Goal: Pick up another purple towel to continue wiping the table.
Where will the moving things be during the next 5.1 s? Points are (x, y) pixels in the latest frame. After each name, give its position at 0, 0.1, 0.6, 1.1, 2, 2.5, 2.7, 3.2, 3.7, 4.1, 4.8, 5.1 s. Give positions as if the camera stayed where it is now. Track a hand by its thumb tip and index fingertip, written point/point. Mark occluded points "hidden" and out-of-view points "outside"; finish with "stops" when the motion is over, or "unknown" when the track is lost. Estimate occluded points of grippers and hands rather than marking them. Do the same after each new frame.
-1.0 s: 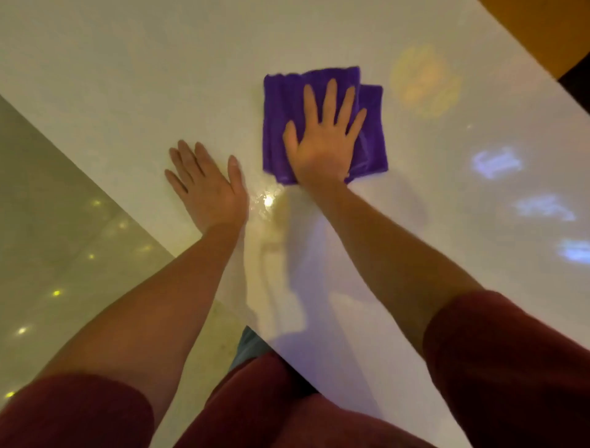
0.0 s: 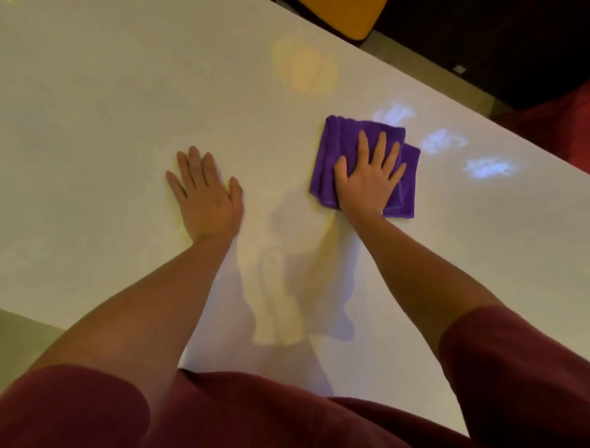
purple towel: (364, 166) (359, 139) (312, 214) (277, 201) (233, 129) (168, 88) (175, 191) (178, 41) (46, 160) outside outside outside
left hand: (229, 182)/(201, 160) (230, 181)/(203, 159) (220, 176)/(201, 156) (201, 176)/(196, 160) (55, 90)/(25, 66) (42, 80)/(21, 60) (45, 83)/(22, 61) (56, 85)/(27, 62) outside outside outside outside
right hand: (343, 159)/(365, 137) (336, 130)/(359, 110) (285, 216)/(298, 184) (248, 199)/(269, 170) (203, 118)/(233, 98) (133, 82)/(157, 55) (143, 192)/(162, 160) (145, 23)/(181, 7) (17, 159)/(42, 128) outside outside outside/(18, 94)

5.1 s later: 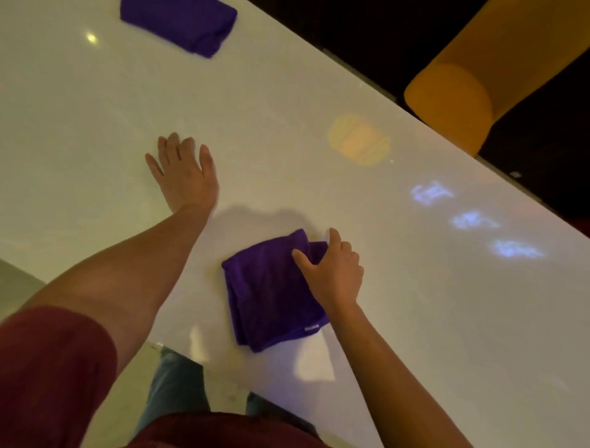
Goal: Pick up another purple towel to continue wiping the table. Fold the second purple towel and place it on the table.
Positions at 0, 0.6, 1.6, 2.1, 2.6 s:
purple towel: (277, 290) (93, 215) outside outside outside
left hand: (200, 150)/(187, 145) (56, 185)/(81, 171) outside outside outside
right hand: (297, 249)/(330, 232) (103, 180)/(115, 147) outside outside outside

